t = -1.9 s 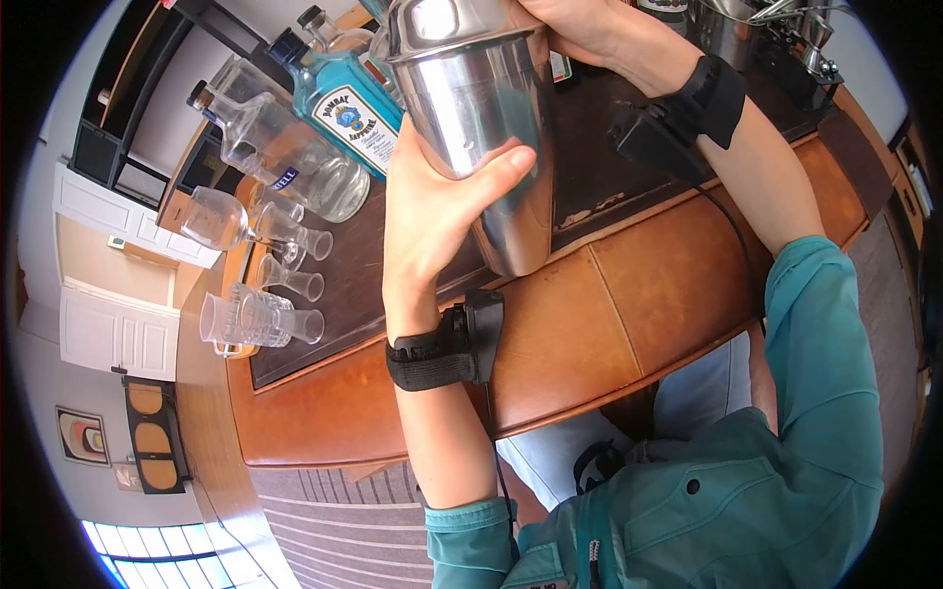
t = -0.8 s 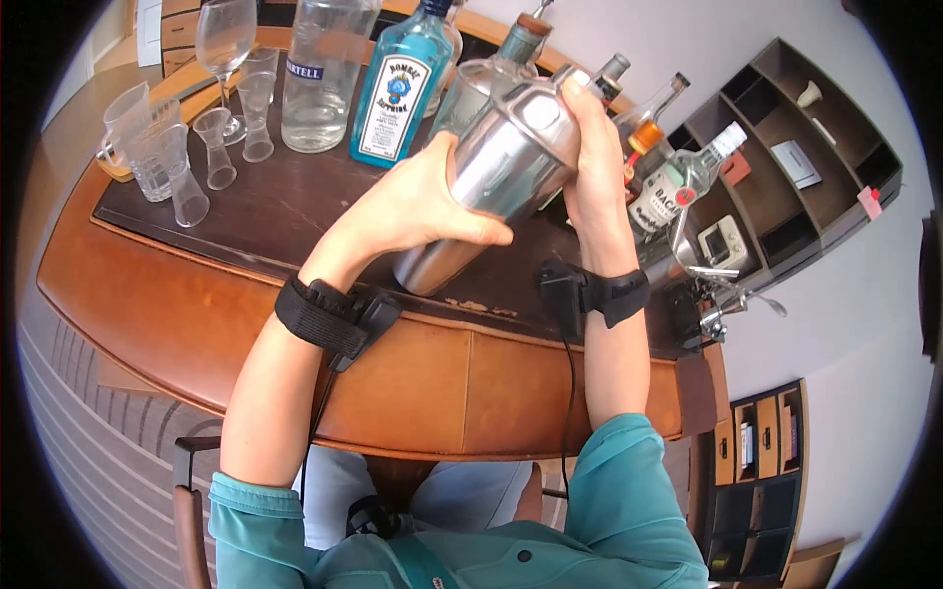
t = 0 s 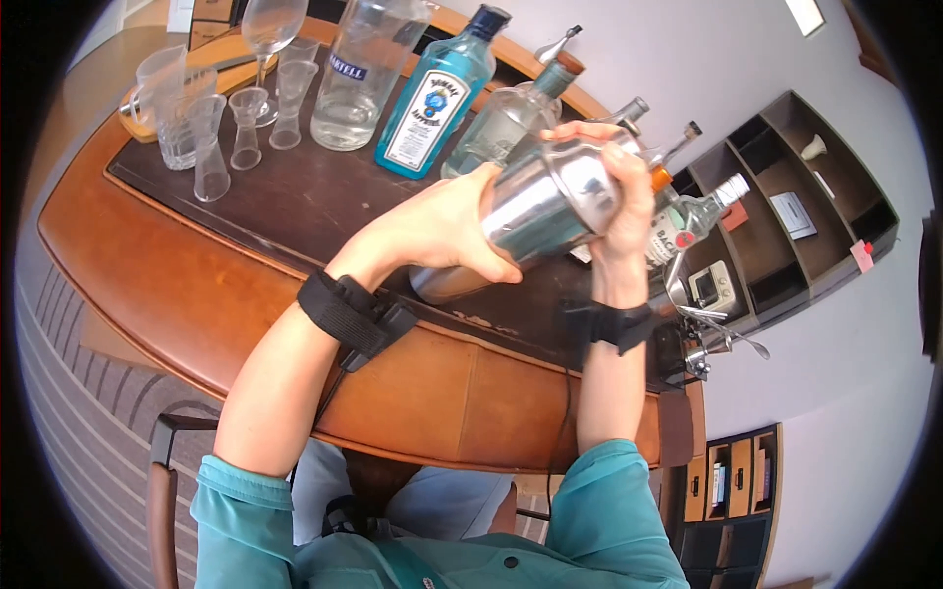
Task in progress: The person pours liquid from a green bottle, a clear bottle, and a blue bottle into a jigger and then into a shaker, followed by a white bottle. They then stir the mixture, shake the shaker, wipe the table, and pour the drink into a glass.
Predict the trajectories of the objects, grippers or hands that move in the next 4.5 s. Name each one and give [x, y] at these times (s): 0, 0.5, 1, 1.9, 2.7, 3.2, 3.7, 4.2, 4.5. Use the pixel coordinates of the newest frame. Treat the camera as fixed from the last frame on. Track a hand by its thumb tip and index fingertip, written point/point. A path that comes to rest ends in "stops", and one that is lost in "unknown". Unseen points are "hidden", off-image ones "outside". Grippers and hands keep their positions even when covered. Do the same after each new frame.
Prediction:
stainless steel cocktail shaker: [528, 215] [547, 243] [557, 241] [544, 180] [495, 155] [487, 177] [480, 187] [520, 206] [532, 197]
left hand: [510, 276]/[497, 187] [513, 314]/[543, 205] [497, 272]/[550, 181] [519, 261]/[518, 155] [513, 190]/[469, 151] [509, 178]/[468, 163] [507, 194]/[466, 171] [523, 248]/[500, 194] [510, 256]/[512, 172]
right hand: [613, 150]/[579, 132] [611, 246]/[634, 196] [580, 299]/[622, 219] [612, 264]/[604, 237] [589, 255]/[556, 252] [580, 256]/[551, 251] [580, 258]/[549, 257] [579, 256]/[546, 261] [578, 257]/[545, 263]

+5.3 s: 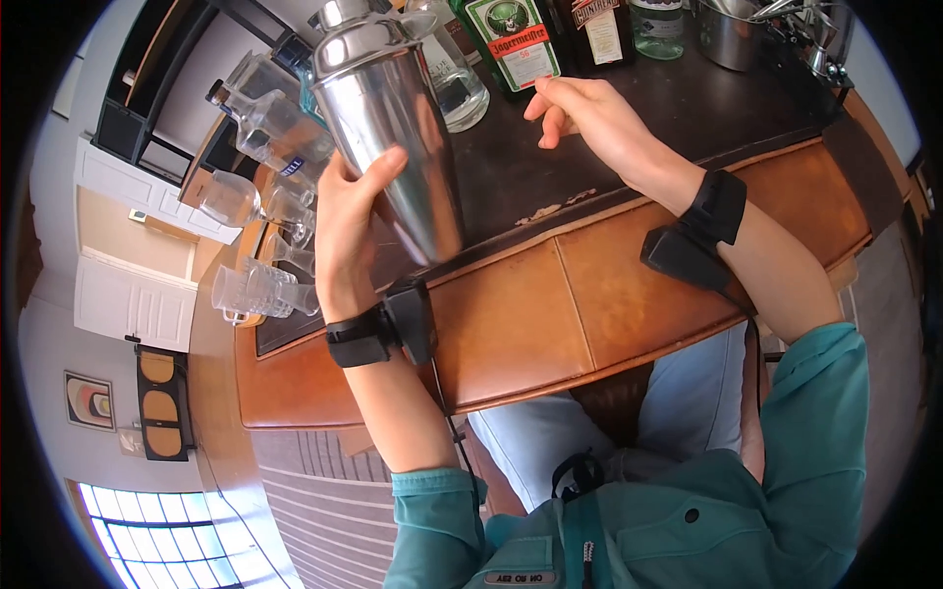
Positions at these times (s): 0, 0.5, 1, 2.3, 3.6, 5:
stainless steel cocktail shaker: [390, 130] [401, 118] [394, 125] [405, 119] [411, 141] [403, 113]
left hand: [408, 151]/[388, 139] [411, 144]/[396, 130] [405, 154]/[387, 134] [413, 156]/[414, 117] [397, 177]/[408, 132] [423, 176]/[415, 126]
right hand: [540, 82]/[531, 116] [540, 80]/[533, 119] [538, 86]/[532, 121] [533, 93]/[526, 127] [529, 108]/[524, 136] [525, 115]/[524, 144]

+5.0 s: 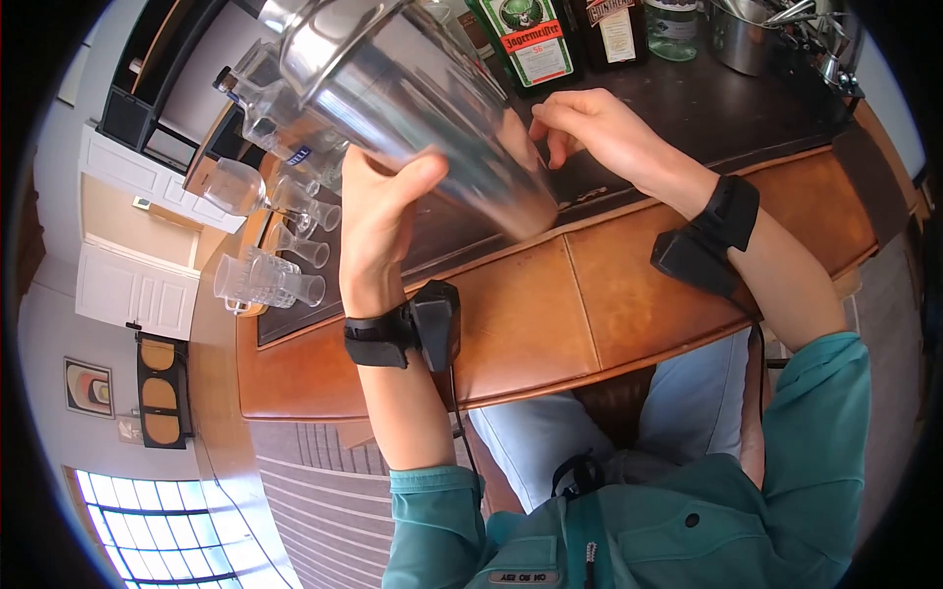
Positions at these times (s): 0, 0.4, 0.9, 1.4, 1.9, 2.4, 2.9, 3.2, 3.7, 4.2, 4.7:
stainless steel cocktail shaker: [415, 103] [428, 120] [421, 116] [427, 109] [433, 127] [432, 138] [443, 148] [435, 140] [437, 122] [444, 120] [415, 104]
left hand: [434, 167]/[427, 117] [426, 154]/[426, 121] [392, 132]/[412, 116] [410, 147]/[426, 120] [400, 144]/[424, 124] [393, 136]/[418, 126] [402, 137]/[427, 126] [381, 139]/[413, 125] [416, 144]/[426, 121] [446, 160]/[434, 122] [431, 137]/[402, 109]
right hand: [538, 111]/[537, 140] [536, 111]/[535, 143] [534, 112]/[535, 143] [534, 114]/[535, 148] [532, 117]/[537, 150] [531, 120]/[535, 152] [531, 124]/[533, 156] [530, 126]/[534, 158] [528, 129]/[535, 161] [527, 121]/[531, 159] [531, 99]/[526, 141]

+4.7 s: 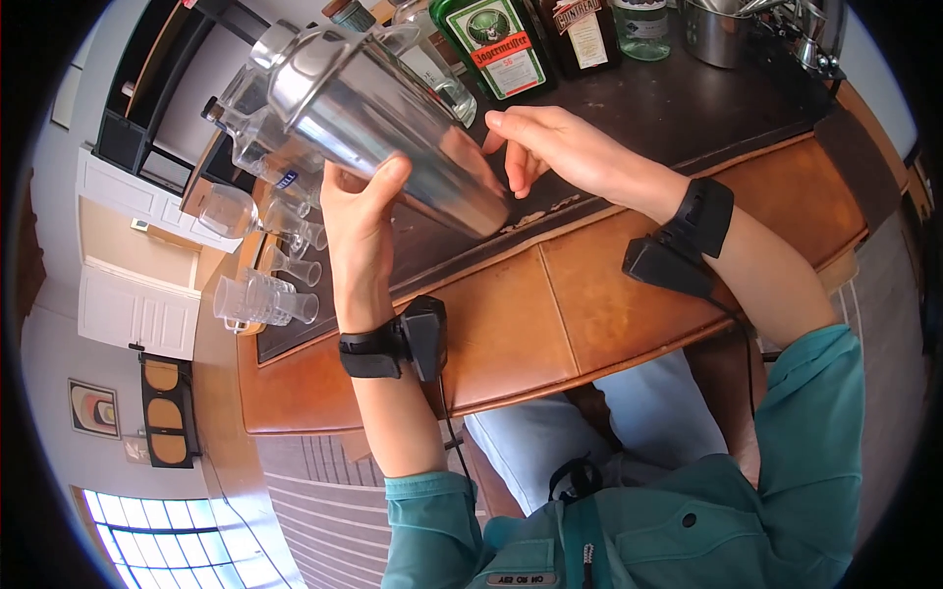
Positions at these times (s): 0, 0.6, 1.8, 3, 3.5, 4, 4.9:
stainless steel cocktail shaker: [383, 130] [374, 146] [379, 152] [394, 164] [383, 150] [385, 163] [375, 148]
left hand: [397, 162]/[373, 134] [364, 168]/[370, 145] [379, 201]/[374, 149] [360, 177]/[378, 154] [371, 171]/[374, 150] [342, 167]/[375, 150] [362, 176]/[364, 148]
right hand: [492, 116]/[493, 156] [490, 121]/[496, 168] [485, 134]/[501, 180] [489, 128]/[498, 172] stops

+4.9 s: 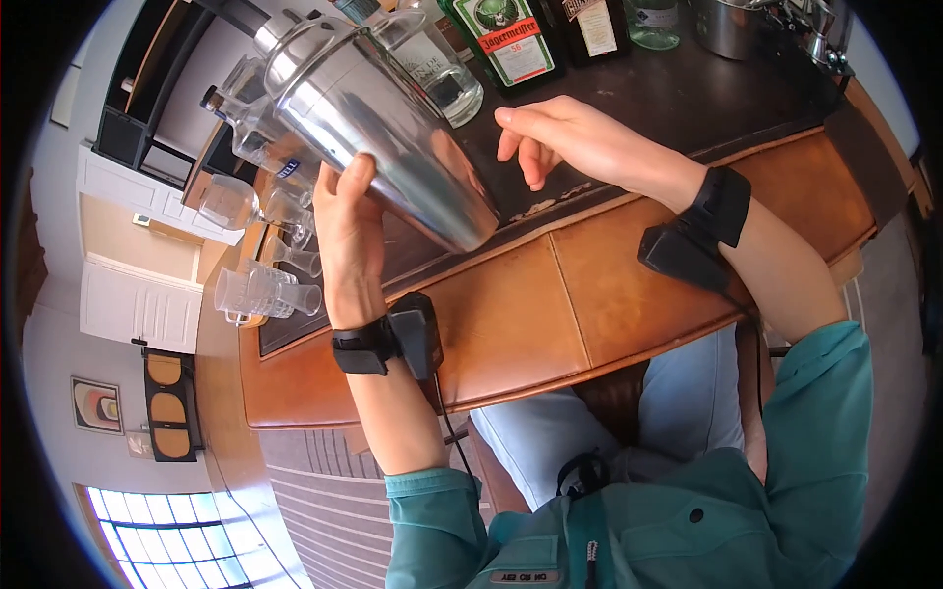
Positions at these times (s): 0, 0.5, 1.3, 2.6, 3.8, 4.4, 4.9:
stainless steel cocktail shaker: [380, 133] [376, 126] [392, 145] [369, 134] [394, 125] [322, 73] [371, 122]
dark brown cloth: [863, 162] [863, 162] [863, 162] [863, 162] [853, 178] [361, 97] [367, 107]
left hand: [366, 161]/[369, 133] [349, 163]/[362, 134] [349, 175]/[370, 140] [394, 164]/[339, 140] [423, 192]/[378, 138] [435, 186]/[400, 136] [437, 188]/[401, 136]
right hand: [501, 112]/[510, 160] [503, 111]/[511, 160] [499, 118]/[508, 166] [492, 125]/[499, 174] [842, 153]/[853, 156] [336, 152]/[344, 133] [366, 105]/[410, 42]

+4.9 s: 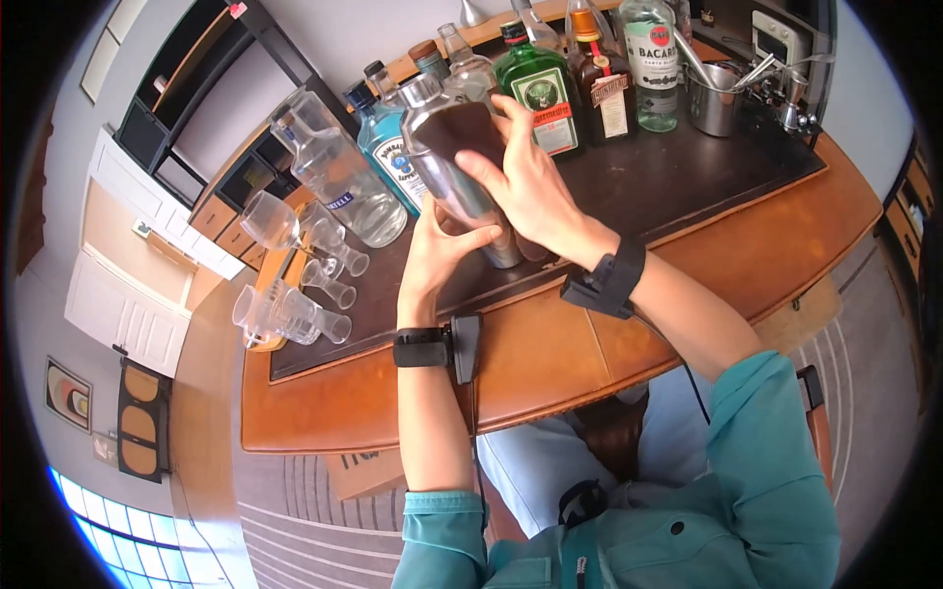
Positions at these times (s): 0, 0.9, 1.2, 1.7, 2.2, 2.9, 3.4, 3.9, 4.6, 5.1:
stainless steel cocktail shaker: [454, 169] [468, 177] [470, 176] [473, 170] [466, 186] [461, 214] [455, 205] [453, 210] [453, 212] [446, 222]
dark brown cloth: [479, 155] [526, 182] [531, 171] [529, 179] [526, 191] [671, 134] [736, 203] [686, 178] [566, 277] [728, 180]
left hand: [498, 231]/[466, 186] [427, 198]/[427, 185] [425, 194]/[435, 187] [466, 199]/[418, 175] [460, 205]/[433, 160] [444, 227]/[429, 183] [457, 238]/[435, 179] [463, 240]/[439, 175] [464, 248]/[447, 178] [459, 254]/[435, 188]
right hand: [465, 154]/[496, 112] [516, 120]/[488, 131] [523, 104]/[489, 108] [513, 112]/[488, 108] [503, 119]/[469, 156] [647, 55]/[636, 57] [761, 215]/[752, 186] [685, 180]/[685, 147] [630, 239]/[585, 254] [710, 171]/[711, 159]

